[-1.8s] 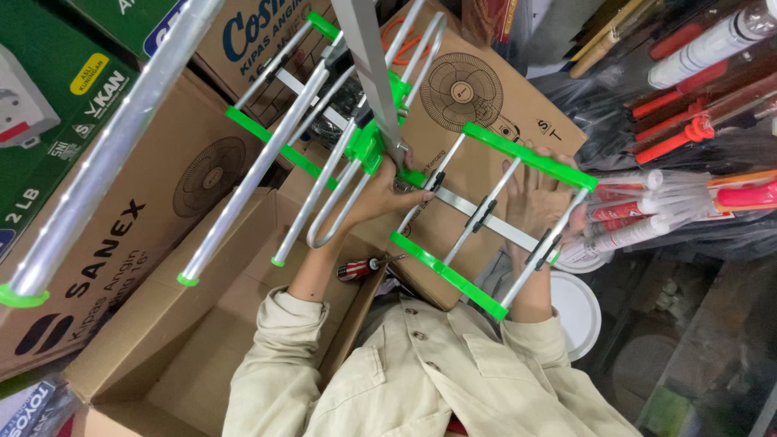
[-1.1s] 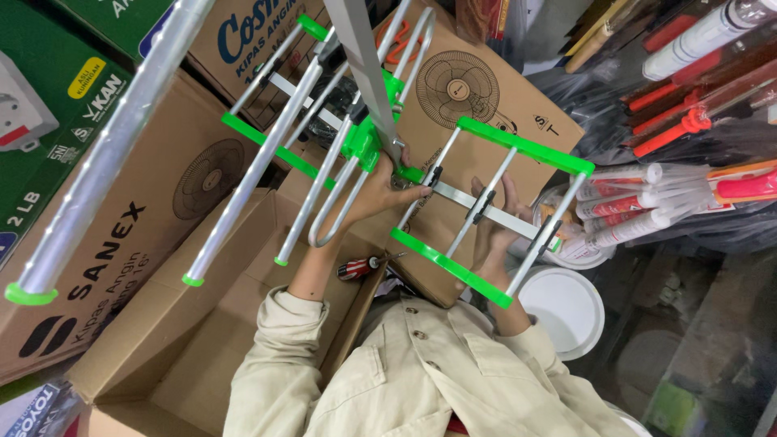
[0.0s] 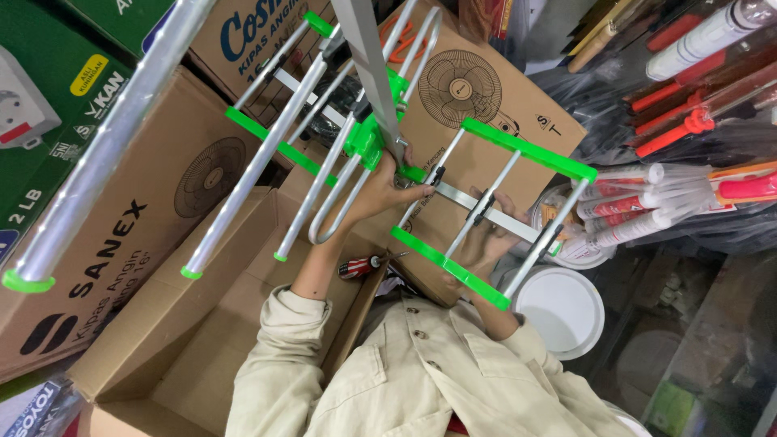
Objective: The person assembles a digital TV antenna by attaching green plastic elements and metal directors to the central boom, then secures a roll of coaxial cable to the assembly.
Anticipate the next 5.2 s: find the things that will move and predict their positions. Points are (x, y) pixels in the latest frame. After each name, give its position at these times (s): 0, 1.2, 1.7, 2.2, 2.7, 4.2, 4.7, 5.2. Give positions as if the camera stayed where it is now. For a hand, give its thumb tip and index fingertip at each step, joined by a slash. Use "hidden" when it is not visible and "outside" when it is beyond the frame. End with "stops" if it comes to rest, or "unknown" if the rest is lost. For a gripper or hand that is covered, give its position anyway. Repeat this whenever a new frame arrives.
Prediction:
silver and green TV antenna: (367, 142) (388, 138) (385, 146) (435, 141) (451, 161) (446, 149) stops
black coaxial cable roll: (331, 104) (331, 104) (331, 104) (331, 104) (331, 104) (367, 192) (421, 230) (436, 220)
left hand: (430, 192)/(408, 158) (326, 157)/(310, 106) (421, 68)/(421, 41) (459, 90)/(441, 47) (478, 112)/(456, 83) (464, 88)/(441, 51) (467, 83)/(443, 36) (458, 85)/(434, 60)
right hand: (438, 270)/(520, 212) (498, 226)/(544, 154) (516, 181)/(517, 94) (544, 126)/(520, 88) (425, 222)/(423, 211) (388, 228)/(378, 202) (444, 261)/(441, 233) (444, 258)/(452, 208)

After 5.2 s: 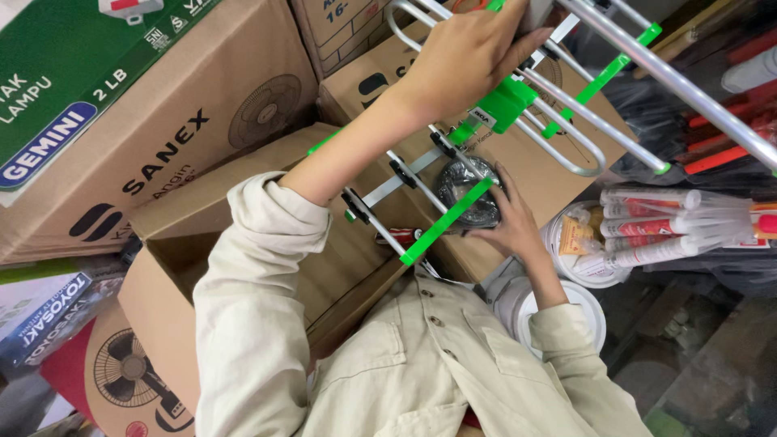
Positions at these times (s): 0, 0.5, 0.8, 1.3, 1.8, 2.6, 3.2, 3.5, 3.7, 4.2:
silver and green TV antenna: (505, 104) (509, 108) (509, 99) (499, 104) (493, 105) (487, 98) (517, 96) (506, 70) (521, 76) (451, 94)
black coaxial cable roll: (469, 193) (491, 193) (488, 202) stops
left hand: (542, 38)/(523, 8) (545, 48)/outside (550, 30)/(532, 10) (536, 44)/outside (527, 51)/(512, 13) (516, 28)/outside (561, 15)/outside outside outside (401, 58)/(391, 35)
right hand: (467, 234)/(486, 185) (479, 234)/(503, 192) (471, 221)/(469, 203) (396, 177)/(375, 169) (385, 218)/(374, 208) (517, 178)/(508, 177) (462, 164)/(481, 127) (477, 152)/(489, 114) (475, 143)/(478, 113) (519, 97)/(517, 63)

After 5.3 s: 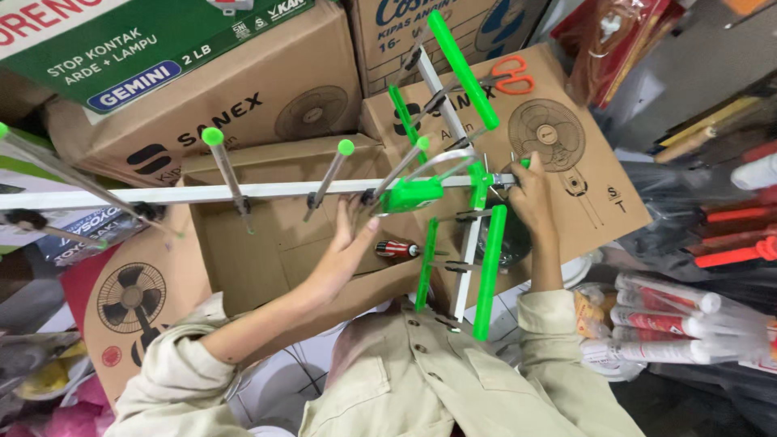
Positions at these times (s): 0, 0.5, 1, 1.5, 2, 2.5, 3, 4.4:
silver and green TV antenna: (412, 194) (406, 205) (376, 226) (363, 222) (369, 212) stops
small green end cap: (524, 163) (509, 158) (519, 158) (550, 159) (567, 159) (562, 170) (558, 179) (549, 179)
left hand: (375, 222)/(345, 191) (364, 245)/(335, 214) (367, 310)/(357, 264) (509, 210)/(517, 154) (489, 196)/(485, 191) (479, 199)/(483, 196) (478, 193)/(482, 192) (476, 192)/(497, 174)
right hand: (514, 189)/(508, 177) (503, 185)/(495, 173) (504, 189)/(496, 173) (515, 202)/(519, 170) (518, 202)/(529, 157) (531, 180)/(522, 175) (558, 181)/(553, 171) (552, 188)/(556, 175)

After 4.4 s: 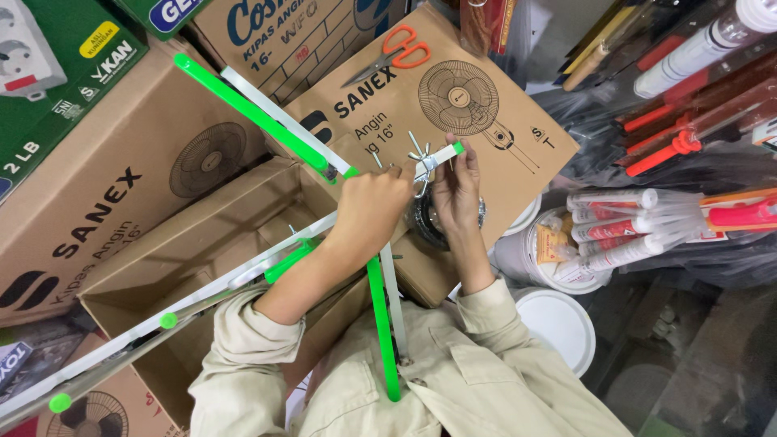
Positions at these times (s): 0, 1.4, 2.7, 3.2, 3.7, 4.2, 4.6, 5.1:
left hand: (388, 195)/(401, 170) (386, 197)/(402, 166) (392, 192)/(403, 169) (393, 191)/(404, 167) (393, 190)/(403, 169) (391, 192)/(401, 169) (394, 191)/(403, 173) (394, 194)/(399, 192)

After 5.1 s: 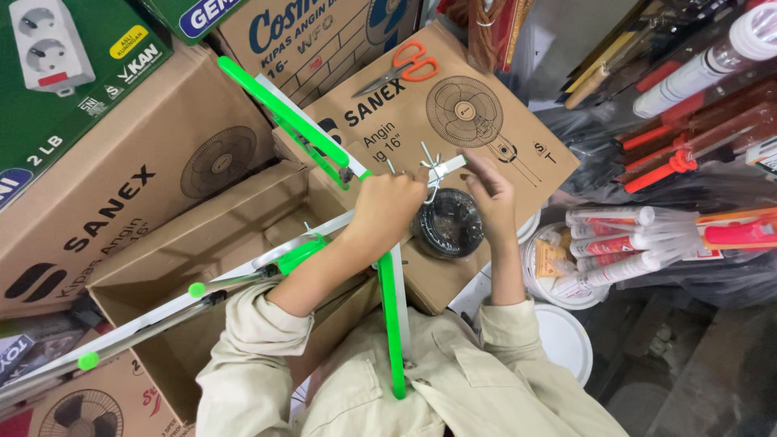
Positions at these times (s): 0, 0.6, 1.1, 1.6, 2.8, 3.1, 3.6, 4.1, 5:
silver and green TV antenna: (302, 254) (302, 253) (301, 248) (302, 231) (313, 227) (310, 220) (304, 231) (322, 226) (359, 223)
left hand: (404, 199)/(408, 198) (406, 196)/(414, 180) (410, 196)/(411, 193) (406, 216)/(403, 189) (297, 254)/(318, 249) (289, 259)/(316, 243) (298, 261)/(308, 261) (304, 268)/(312, 259) (373, 295)/(345, 247)
right hand: (470, 178)/(470, 150) (468, 156)/(460, 151) (435, 195)/(425, 164) (409, 198)/(403, 168) (394, 185)/(386, 164) (398, 172)/(396, 151) (380, 194)/(378, 172) (388, 190)/(386, 166) (420, 193)/(420, 168)

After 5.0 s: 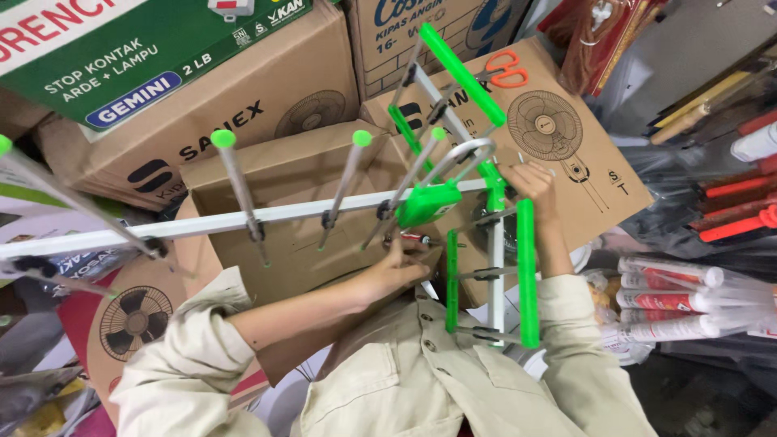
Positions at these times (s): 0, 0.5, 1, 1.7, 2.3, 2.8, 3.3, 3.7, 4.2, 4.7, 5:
silver and green TV antenna: (427, 204) (430, 203) (423, 209) (434, 204) (437, 186) (441, 165) (425, 164) (411, 165) (420, 169) (457, 172) (443, 173)
left hand: (424, 272)/(406, 223) (418, 264)/(418, 230) (382, 269)/(368, 262) (239, 260)/(226, 260) (286, 237)/(287, 236) (300, 216)/(310, 220) (287, 206)/(303, 202) (262, 209)/(281, 204) (265, 205)/(276, 195) (318, 218)/(321, 221) (310, 215)/(313, 226)
right hand: (494, 192)/(502, 168) (496, 189)/(500, 168) (484, 194)/(491, 172) (490, 188)/(493, 169) (489, 165)/(486, 150) (486, 154)/(482, 138) (468, 154)/(466, 140) (464, 156)/(463, 143) (478, 155)/(481, 146) (510, 144)/(514, 135) (502, 144)/(505, 136)

